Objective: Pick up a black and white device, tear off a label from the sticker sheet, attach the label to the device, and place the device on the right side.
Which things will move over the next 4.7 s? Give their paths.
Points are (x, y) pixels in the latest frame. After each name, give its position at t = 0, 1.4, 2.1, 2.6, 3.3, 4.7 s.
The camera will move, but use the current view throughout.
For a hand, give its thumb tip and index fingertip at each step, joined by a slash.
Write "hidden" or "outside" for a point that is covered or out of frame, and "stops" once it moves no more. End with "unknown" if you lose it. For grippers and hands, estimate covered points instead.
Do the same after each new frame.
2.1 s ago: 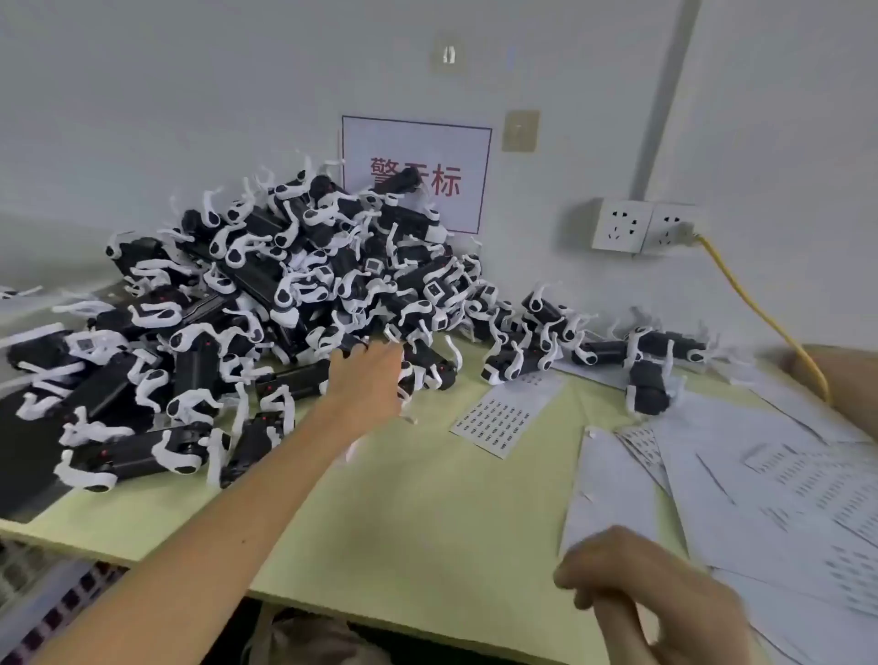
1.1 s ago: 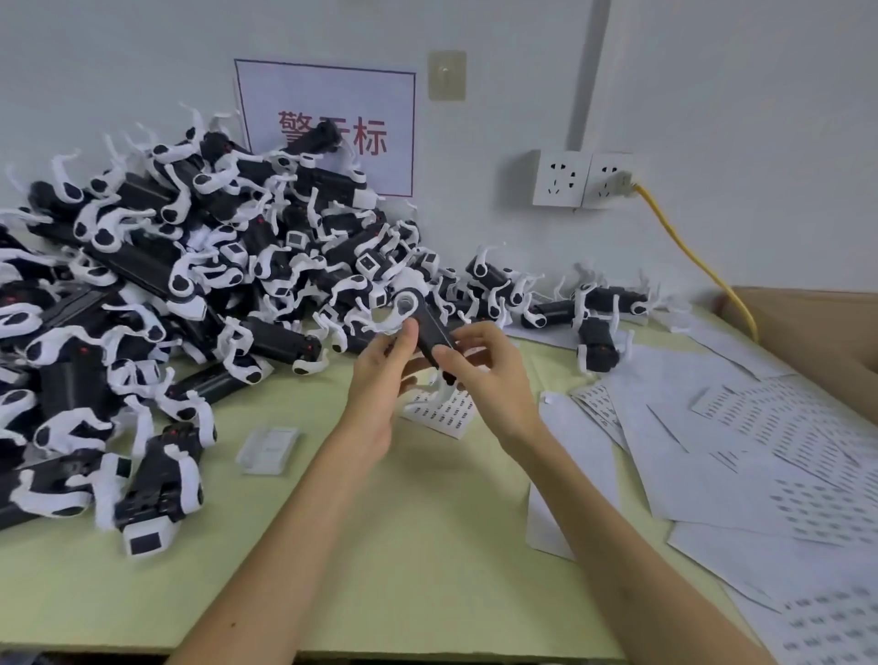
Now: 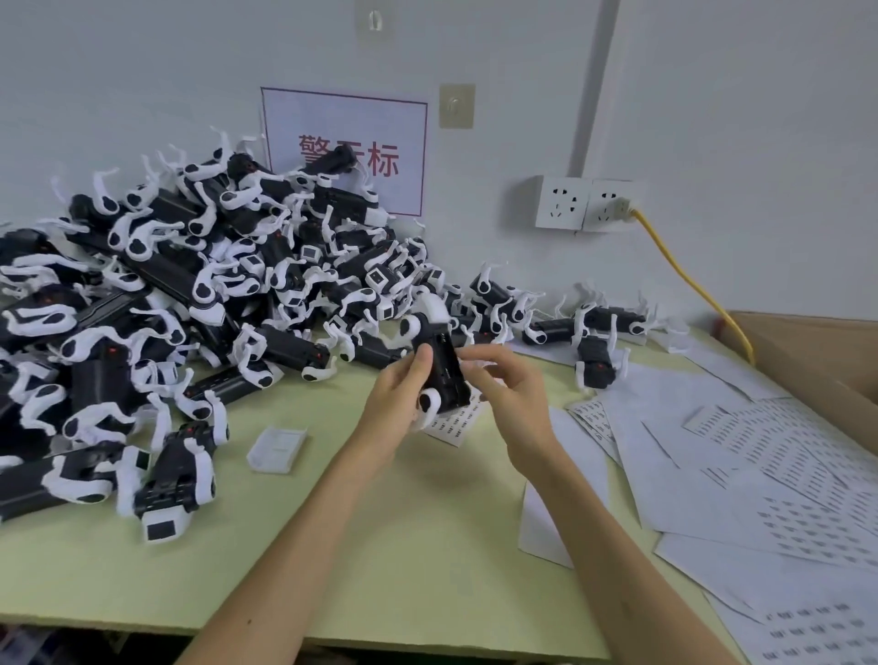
black and white robot dog device: (440, 361) (391, 375) stops
left hand: (433, 344)/(458, 357) (436, 385)/(425, 373) (437, 398)/(438, 382) (433, 393)/(434, 378) (442, 393)/(437, 382) (435, 390)/(428, 378)
right hand: (463, 367)/(456, 359) (436, 383)/(437, 379) (447, 390)/(447, 401) (437, 389)/(442, 394) (441, 391)/(448, 395) (439, 398)/(446, 396)

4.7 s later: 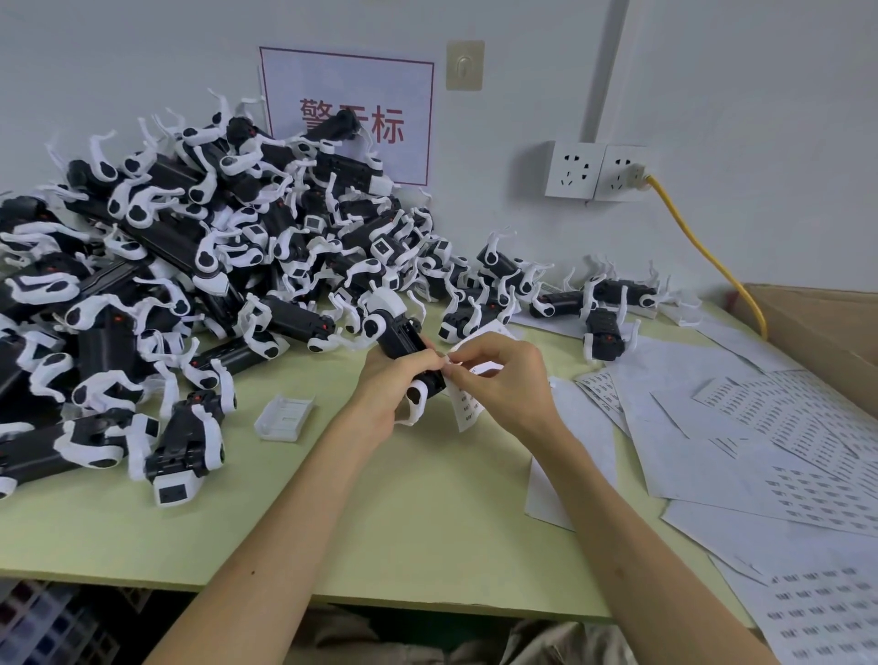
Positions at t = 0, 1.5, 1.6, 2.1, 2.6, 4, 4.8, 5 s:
white sticker sheet: (469, 394) (467, 377) (468, 378) (467, 390) (468, 367) (458, 344) (447, 329) (453, 328)
right hand: (447, 368)/(454, 366) (457, 357)/(451, 361) (455, 357)/(451, 362) (462, 354)/(456, 359) (449, 358)/(449, 349) (450, 361)/(447, 359) (440, 369)/(434, 366) (436, 367)/(433, 371)

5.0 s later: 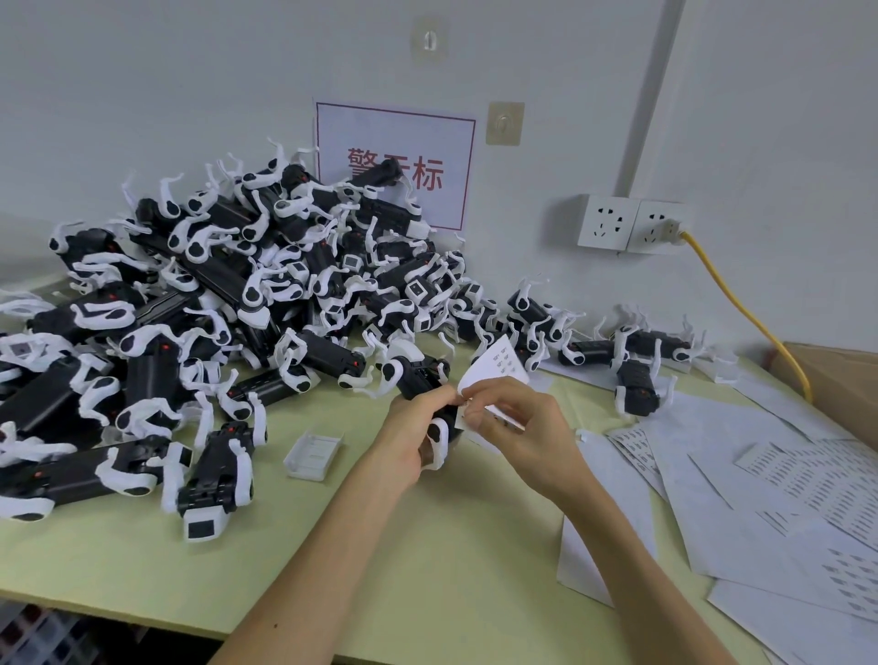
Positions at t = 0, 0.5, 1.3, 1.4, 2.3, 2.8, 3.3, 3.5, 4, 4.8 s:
black and white robot dog device: (424, 394) (416, 374) (438, 383) (438, 383) (441, 385) (434, 370) (531, 397) (516, 406) (456, 375) (484, 389)
white sticker sheet: (492, 380) (497, 411) (526, 436) stops
small label sticker: hidden hidden (483, 397) (486, 396) (513, 379) hidden hidden hidden hidden (505, 381)
left hand: (463, 398)/(461, 400) (459, 375)/(445, 372) (480, 399)/(478, 390) (484, 394)/(478, 387) (487, 384)/(475, 381) (409, 338)/(476, 360) (460, 375)/(482, 388) (508, 398)/(509, 395) (451, 370)/(471, 379) (494, 392)/(490, 373)
right hand: (468, 415)/(466, 419) (520, 375)/(512, 370) (482, 405)/(484, 403) (483, 404)/(486, 399) (512, 377)/(513, 383) (455, 406)/(496, 359) (572, 357)/(539, 352) (543, 362)/(529, 364) (571, 360)/(562, 370) (508, 382)/(505, 390)

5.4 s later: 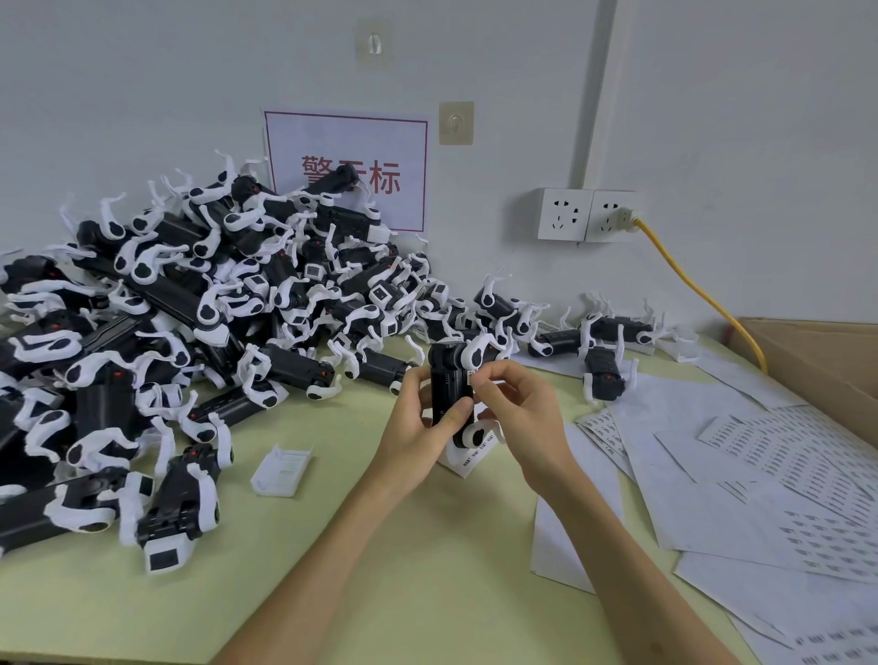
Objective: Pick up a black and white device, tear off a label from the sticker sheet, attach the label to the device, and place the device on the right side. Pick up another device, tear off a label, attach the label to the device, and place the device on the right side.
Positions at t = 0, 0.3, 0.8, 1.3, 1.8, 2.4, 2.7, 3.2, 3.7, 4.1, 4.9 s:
black and white robot dog device: (451, 391) (451, 391) (451, 391) (451, 391) (403, 394) (421, 407) (444, 419) (485, 442) (690, 342) hidden hidden
small label sticker: (471, 378) (470, 378) (470, 378) (455, 375) hidden hidden hidden (504, 431) hidden hidden hidden
left hand: (464, 400)/(450, 373) (469, 400)/(448, 372) (473, 401)/(446, 370) (461, 398)/(467, 379) (384, 364)/(426, 369) (412, 376)/(443, 383) (445, 405)/(477, 419) (463, 389)/(480, 415) (458, 446)/(445, 417) (462, 442)/(451, 413) (441, 412)/(442, 404)
right hand: (474, 380)/(470, 387) (473, 380)/(471, 388) (473, 382)/(473, 390) (474, 378)/(477, 385) (526, 380)/(522, 379) (508, 386)/(500, 380) (522, 374)/(507, 365) (525, 435)/(503, 390) (715, 379)/(712, 371) (727, 369)/(710, 352) (416, 353)/(423, 373)

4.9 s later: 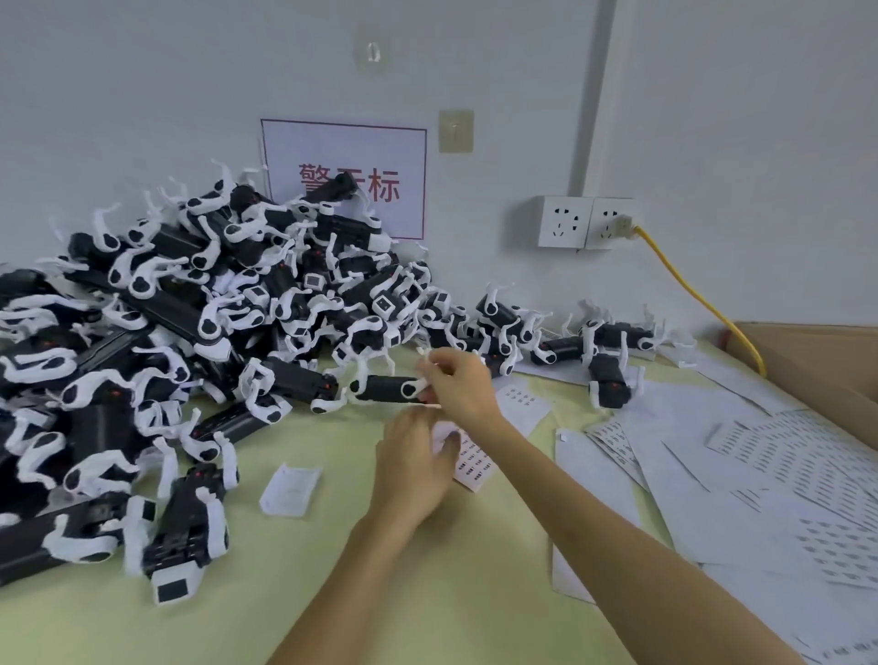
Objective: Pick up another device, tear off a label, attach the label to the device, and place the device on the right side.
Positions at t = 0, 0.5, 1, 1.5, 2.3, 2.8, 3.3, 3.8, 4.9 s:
black and white robot dog device: (388, 388) (450, 373) (456, 380) (456, 397) (481, 418) (454, 409) (387, 381) (382, 404) (411, 414)
white sticker sheet: (491, 436) (491, 436) (491, 436) (491, 436) (491, 436) (491, 436) (479, 446) (472, 413) (472, 430)
left hand: (451, 425)/(452, 416) (410, 370)/(442, 371) (445, 387)/(469, 384) (458, 402)/(471, 394) (482, 429)/(500, 412) (468, 401)/(479, 412) (378, 365)/(412, 385) (417, 378)/(428, 401) (452, 408)/(458, 411)
right hand: (423, 365)/(431, 385) (471, 394)/(462, 387) (477, 416)/(460, 420) (467, 389)/(455, 384) (482, 385)/(500, 411) (473, 399)/(454, 381) (460, 417)/(459, 398) (456, 417)/(460, 386) (452, 413)/(452, 410)

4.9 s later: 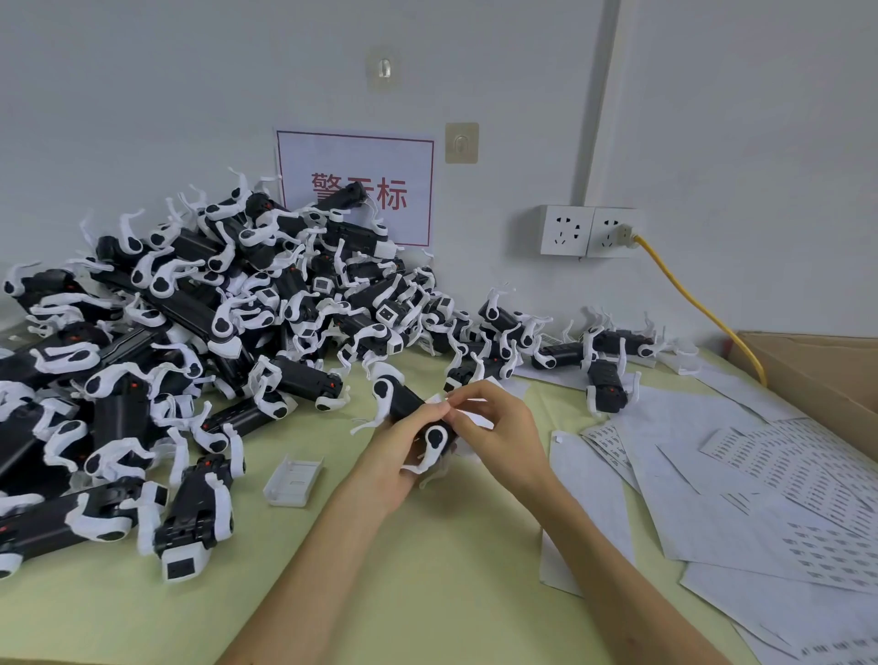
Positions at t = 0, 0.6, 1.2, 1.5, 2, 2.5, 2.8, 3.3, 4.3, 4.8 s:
black and white robot dog device: (410, 413) (412, 411) (422, 400) (419, 420) (415, 414) (416, 415) (389, 415) (414, 416) (413, 410) (411, 409)
small label sticker: hidden hidden hidden hidden hidden hidden (480, 391) (466, 396) (449, 413) (449, 412)
left hand: (449, 407)/(456, 410) (454, 416)/(439, 403) (438, 385)/(449, 395) (457, 408)/(450, 411) (448, 415)/(436, 424) (449, 420)/(437, 420) (427, 405)/(401, 410) (452, 409)/(439, 414) (448, 419)/(435, 426) (448, 417)/(438, 421)
right hand: (449, 412)/(449, 409) (454, 418)/(449, 425) (476, 397)/(472, 405) (464, 402)/(460, 409) (457, 415)/(460, 423) (463, 405)/(458, 418) (488, 391)/(483, 397) (481, 408)/(471, 379) (456, 419)/(453, 418) (453, 417)/(453, 421)

